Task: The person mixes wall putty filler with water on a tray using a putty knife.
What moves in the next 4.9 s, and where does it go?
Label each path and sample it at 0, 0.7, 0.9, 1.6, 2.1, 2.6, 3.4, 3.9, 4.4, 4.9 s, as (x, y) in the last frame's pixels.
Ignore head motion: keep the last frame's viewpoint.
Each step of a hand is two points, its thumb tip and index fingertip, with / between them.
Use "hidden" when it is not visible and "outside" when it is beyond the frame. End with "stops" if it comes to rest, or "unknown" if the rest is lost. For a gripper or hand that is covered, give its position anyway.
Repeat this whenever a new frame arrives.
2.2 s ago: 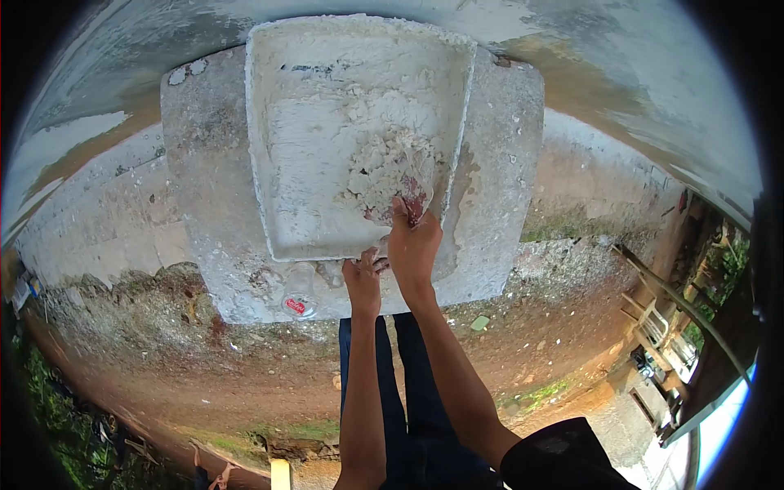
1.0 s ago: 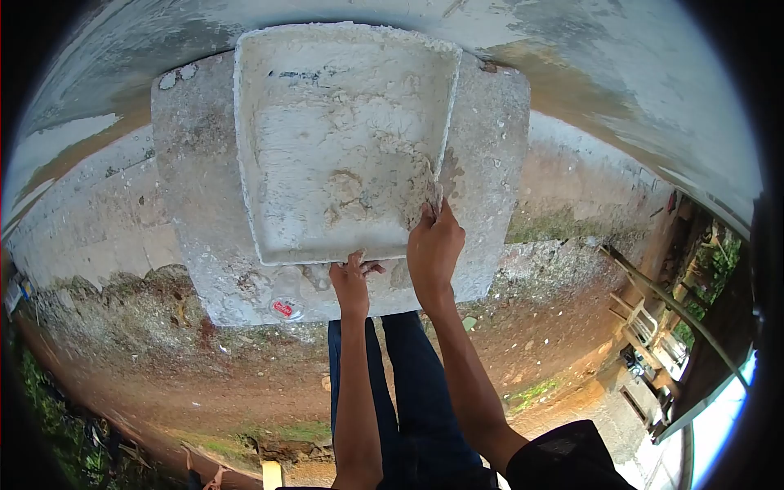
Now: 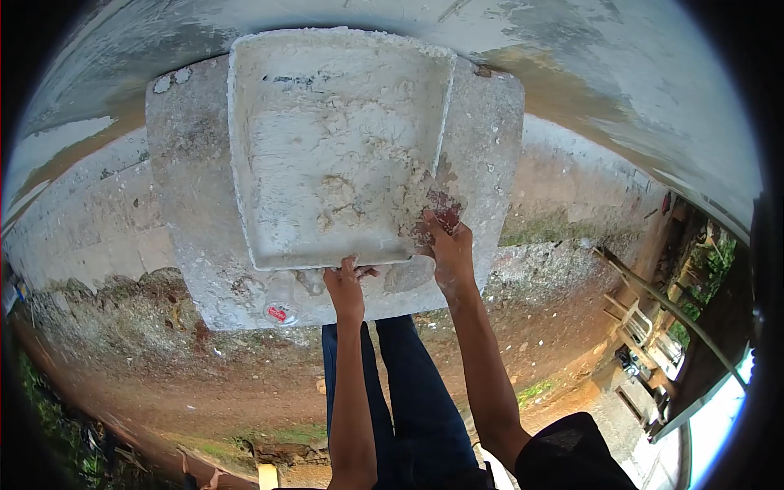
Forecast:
red putty knife: (436, 206) (425, 203) (423, 201) (432, 210) (433, 211) (400, 187) (427, 221) (408, 226) (381, 192) (389, 234)
right hand: (426, 212)/(424, 206) (416, 212)/(416, 219) (412, 213)/(410, 222) (419, 211)/(413, 207) (421, 211)/(412, 211) (398, 218)/(401, 207) (418, 221)/(416, 221) (406, 226)/(405, 220) (368, 192)/(367, 189) (388, 233)/(386, 231)

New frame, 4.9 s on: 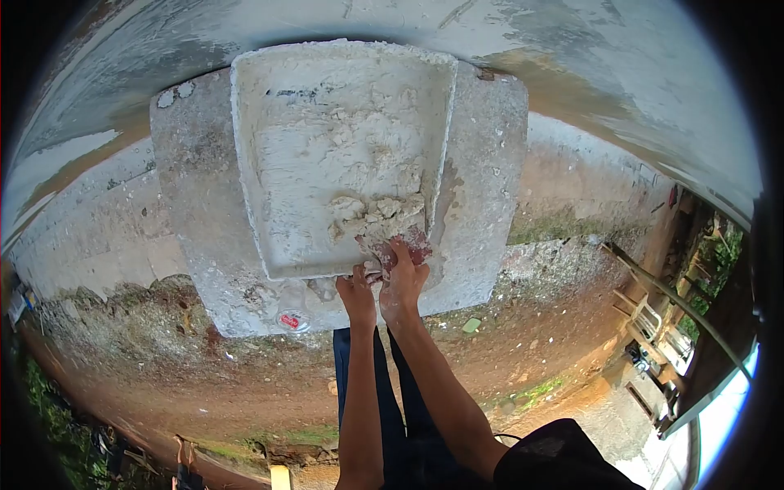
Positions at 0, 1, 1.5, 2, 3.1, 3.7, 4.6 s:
red putty knife: (397, 241) (419, 234) (380, 215) (416, 193) (410, 171) (353, 133) (377, 170)
right hand: (396, 240)/(394, 238) (412, 241)/(413, 245) (372, 248)/(380, 234) (416, 231)/(419, 211) (411, 188)/(415, 181) (358, 149)/(354, 123) (387, 197)/(380, 187)

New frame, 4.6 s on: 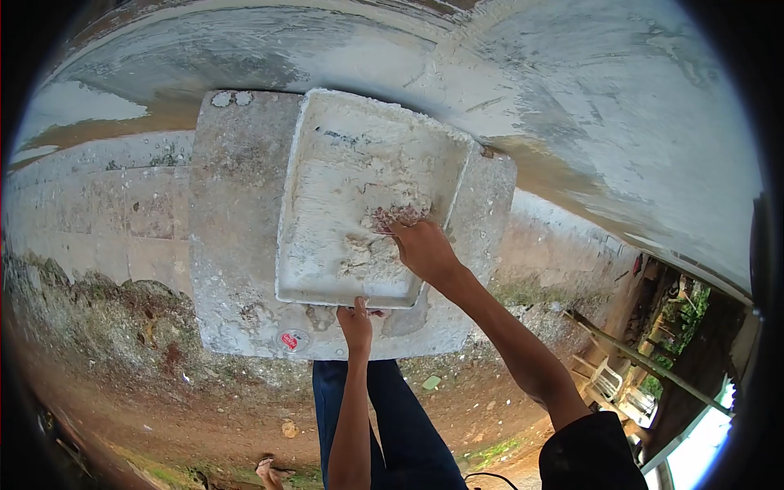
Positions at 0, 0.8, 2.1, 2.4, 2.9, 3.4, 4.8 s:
red putty knife: (397, 218) (446, 164) (388, 213) (406, 147) (390, 152) (394, 147) (413, 209)
right hand: (401, 241)/(397, 232) (453, 160)/(444, 162) (411, 241)/(407, 229) (427, 157)/(416, 146) (402, 158)/(394, 150) (401, 155)/(410, 147) (423, 229)/(413, 208)

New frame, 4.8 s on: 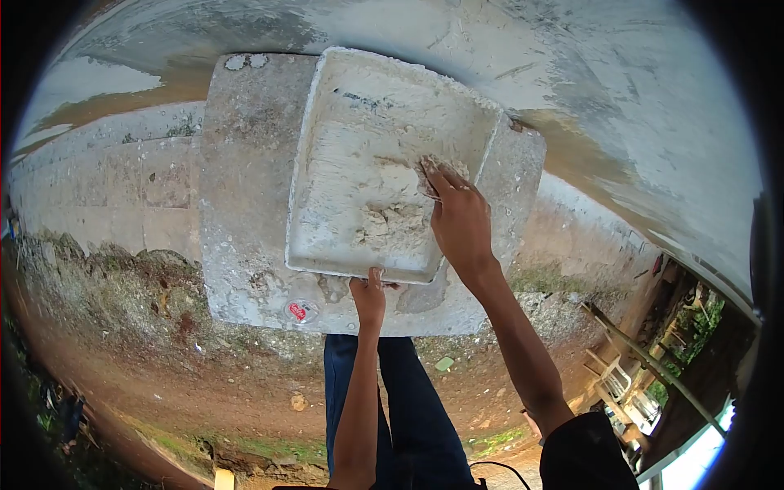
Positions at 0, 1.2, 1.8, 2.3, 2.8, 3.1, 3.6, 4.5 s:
red putty knife: (435, 175) (433, 212) (449, 200) (460, 190) (458, 187) (466, 179) (416, 206) (428, 241)
clear plastic water cup with red label: (300, 309) (300, 303) (379, 227) (413, 226) (412, 226) (388, 231) (282, 311) (286, 315)
left hand: (374, 266)/(385, 272) (323, 294)/(288, 289) (391, 248)/(374, 214) (415, 240)/(401, 212) (411, 241)/(400, 212) (384, 243)/(370, 212) (294, 304)/(269, 300) (363, 315)/(360, 313)
right hand: (445, 197)/(435, 174) (443, 227)/(433, 212) (449, 206)/(443, 191) (465, 200)/(461, 189) (462, 200)/(459, 190) (469, 192)/(464, 181) (431, 222)/(416, 206) (429, 251)/(425, 247)

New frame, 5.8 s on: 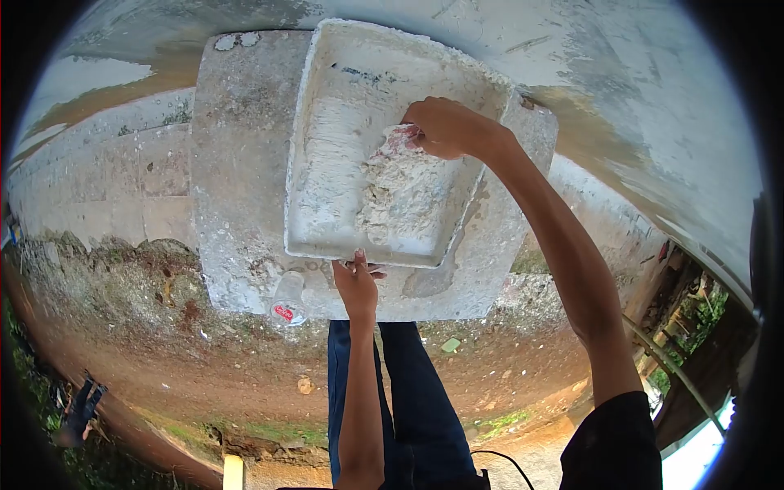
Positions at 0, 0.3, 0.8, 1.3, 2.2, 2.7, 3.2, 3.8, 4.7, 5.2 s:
red putty knife: (399, 141) (403, 188) (408, 210) (412, 228) (401, 240) (373, 251) (393, 220) (381, 241) (375, 247) (394, 233)
left hand: (358, 250)/(350, 243) (359, 250)/(349, 243) (360, 249)/(349, 240) (357, 256)/(348, 244) (342, 259)/(356, 258) (340, 277)/(345, 259) (357, 248)/(348, 249) (346, 265)/(351, 259) stops
right hand: (411, 143)/(410, 128) (426, 212)/(412, 194) (408, 234)/(405, 216) (430, 244)/(418, 231) (410, 258)/(403, 242) (388, 262)/(378, 248) (405, 230)/(405, 220) (387, 263)/(387, 245) (384, 265)/(386, 252) (399, 242)/(399, 235)

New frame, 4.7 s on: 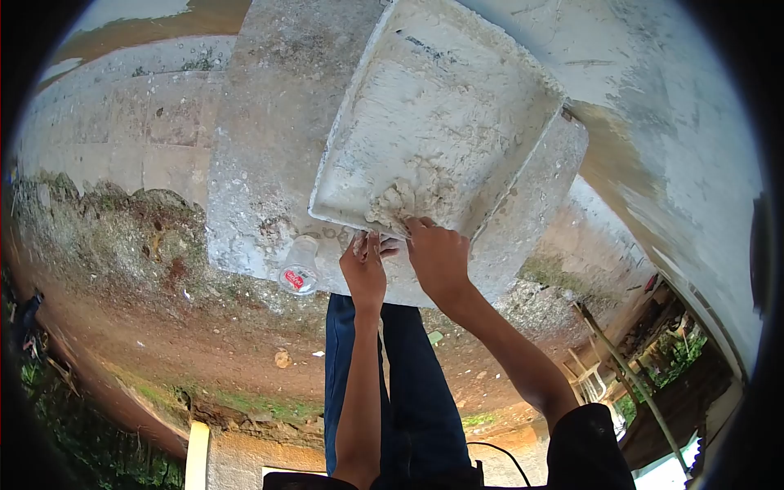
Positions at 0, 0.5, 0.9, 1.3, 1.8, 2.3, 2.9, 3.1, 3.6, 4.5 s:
red putty knife: (407, 223) (431, 212) (413, 221) (450, 222) (424, 192) (414, 214) (482, 151) (445, 156) (447, 195) (448, 221)
right hand: (414, 243)/(417, 230) (436, 221)/(436, 214) (415, 240)/(417, 230) (451, 231)/(453, 226) (428, 211)/(431, 207) (413, 234)/(426, 216) (470, 182)/(477, 169) (435, 191)/(442, 182) (449, 225)/(451, 215) (434, 248)/(435, 239)

